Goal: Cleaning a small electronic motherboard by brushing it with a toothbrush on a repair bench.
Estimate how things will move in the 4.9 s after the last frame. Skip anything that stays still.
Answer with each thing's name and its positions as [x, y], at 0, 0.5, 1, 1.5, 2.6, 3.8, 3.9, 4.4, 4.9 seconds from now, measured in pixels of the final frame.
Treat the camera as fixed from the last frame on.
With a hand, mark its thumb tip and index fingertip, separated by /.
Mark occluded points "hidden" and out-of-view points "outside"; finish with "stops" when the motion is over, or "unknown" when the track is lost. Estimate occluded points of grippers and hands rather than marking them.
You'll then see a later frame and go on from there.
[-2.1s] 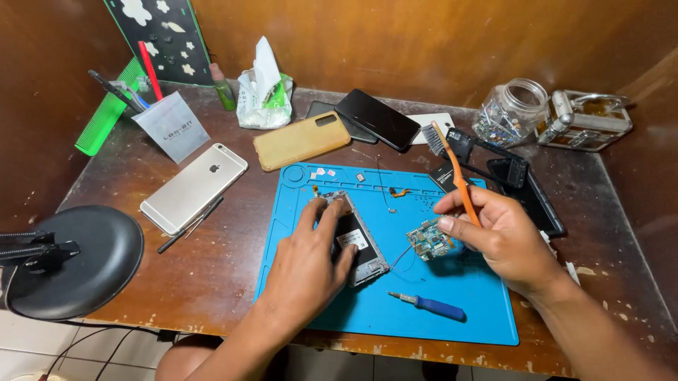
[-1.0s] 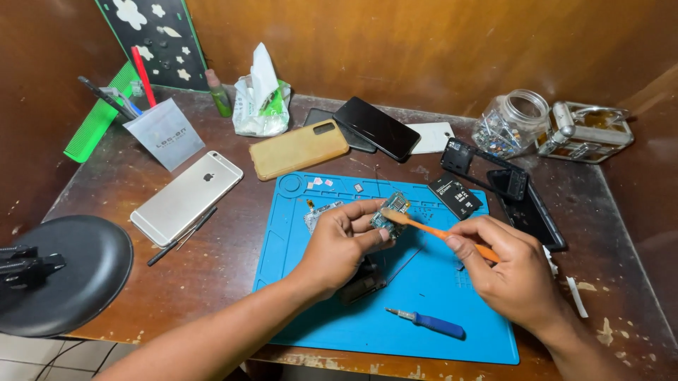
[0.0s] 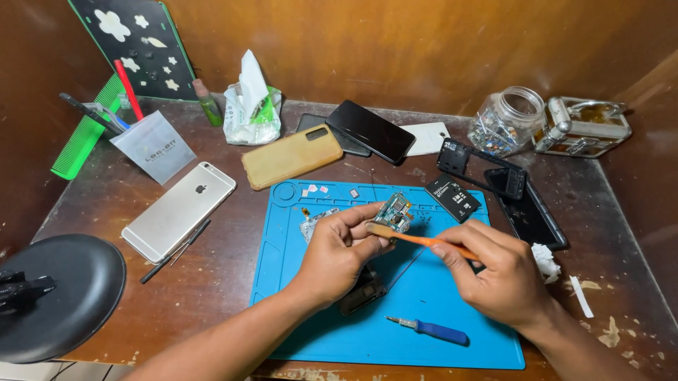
orange toothbrush: [429, 242] [440, 231] [442, 245] [430, 240] [432, 242] [449, 228] [442, 233] stops
right hand: [438, 246]/[436, 246] [450, 238]/[448, 233] [454, 247]/[455, 249] [443, 243]/[443, 246] [441, 244]/[444, 247] [455, 231]/[453, 231] [449, 237]/[447, 233] stops

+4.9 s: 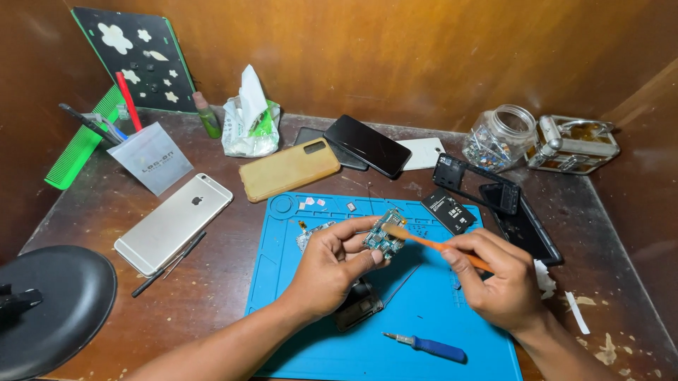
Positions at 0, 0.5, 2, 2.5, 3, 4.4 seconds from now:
small blue-green motherboard: [386, 235] [381, 228] [378, 225] [381, 230] [381, 229] [377, 223]
left hand: [381, 253]/[387, 218] [379, 249]/[381, 217] [373, 241]/[373, 216] [375, 246]/[377, 210] stops
right hand: [445, 251]/[442, 248] [446, 251]/[444, 249] [450, 244]/[450, 243] [449, 248]/[448, 245] [455, 243]/[455, 242] [445, 256]/[443, 253]

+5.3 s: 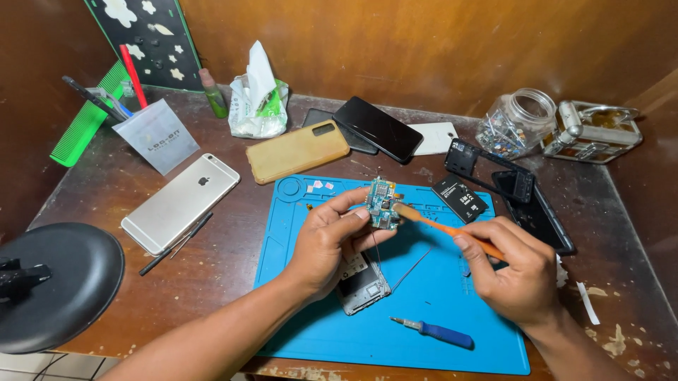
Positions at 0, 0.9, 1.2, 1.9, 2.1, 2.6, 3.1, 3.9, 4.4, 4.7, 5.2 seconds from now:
orange toothbrush: [451, 231] [438, 243] [438, 243] [447, 232] [445, 233] [437, 241] [445, 233] [445, 234] [453, 228] stops
left hand: [368, 212]/[383, 189] [368, 215]/[370, 196] [359, 204]/[383, 183] [361, 208]/[383, 181] [362, 208]/[378, 176] [364, 209]/[377, 175] [365, 211]/[378, 200] [364, 212]/[381, 205] [366, 213]/[384, 198] stops
right hand: [461, 236]/[460, 233] [447, 247]/[449, 247] [446, 248]/[447, 248] [457, 237]/[459, 236] [455, 240]/[456, 236] [444, 248]/[448, 244] [454, 239]/[455, 237] [453, 238]/[453, 237] [462, 233]/[461, 236] stops

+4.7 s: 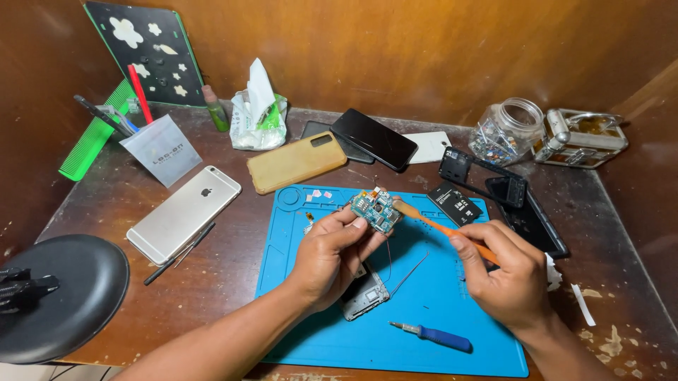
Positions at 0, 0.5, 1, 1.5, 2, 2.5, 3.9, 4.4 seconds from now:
small blue-green motherboard: [376, 210] [379, 211] [386, 218] [384, 216] [395, 227] [379, 210] [392, 224] [393, 221]
orange toothbrush: [449, 232] [451, 229] [446, 234] [443, 232] [440, 230] [446, 232] [448, 207] [441, 213]
left hand: [365, 221]/[381, 211] [366, 221]/[382, 208] [378, 227]/[397, 205] [377, 226]/[395, 209] [384, 234]/[405, 217] [368, 221]/[385, 213] [380, 231]/[401, 219] [381, 230]/[404, 221]
right hand: [457, 236]/[456, 238] [460, 234]/[458, 236] [454, 239]/[453, 238] [451, 237]/[451, 238] [449, 235]/[450, 236] [455, 239]/[454, 236] [450, 205]/[453, 210] [443, 211]/[448, 215]

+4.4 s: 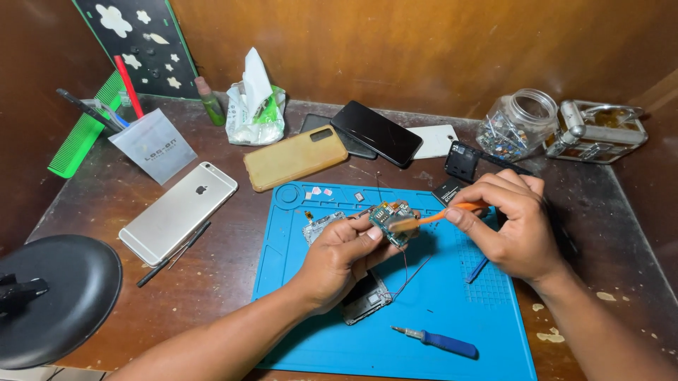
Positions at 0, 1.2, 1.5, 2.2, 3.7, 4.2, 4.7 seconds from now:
small blue-green motherboard: [394, 222] [404, 231] [404, 232] [402, 225] [396, 218] [391, 221] [383, 212]
orange toothbrush: [445, 214] [442, 216] [440, 217] [443, 225] [447, 219] [442, 231] [451, 216]
left hand: [382, 231]/[406, 221] [391, 239]/[412, 221] [393, 244]/[411, 222] [390, 242]/[407, 236] [381, 233]/[360, 243] [368, 209]/[362, 237] [371, 211]/[369, 206]
right hand: [447, 211]/[453, 215] [446, 212]/[453, 218] [444, 213]/[453, 218] [444, 222]/[455, 226] [452, 217]/[464, 216] [444, 228]/[457, 228] [454, 212]/[468, 217]

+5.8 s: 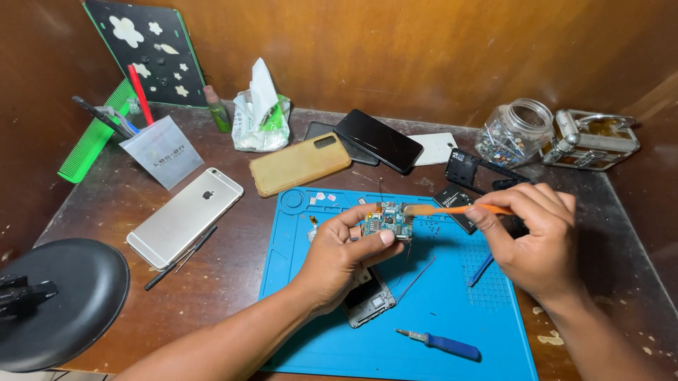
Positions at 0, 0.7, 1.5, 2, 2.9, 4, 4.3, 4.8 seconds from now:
orange toothbrush: [464, 210] [466, 209] [477, 203] [457, 216] [477, 203] [474, 203] [448, 214] [468, 206]
right hand: [469, 206]/[480, 211] [470, 205]/[483, 208] [483, 198]/[495, 204] [459, 213]/[477, 214] [482, 199]/[496, 203] [479, 200]/[490, 204] [453, 213]/[465, 217] [476, 200]/[490, 207]

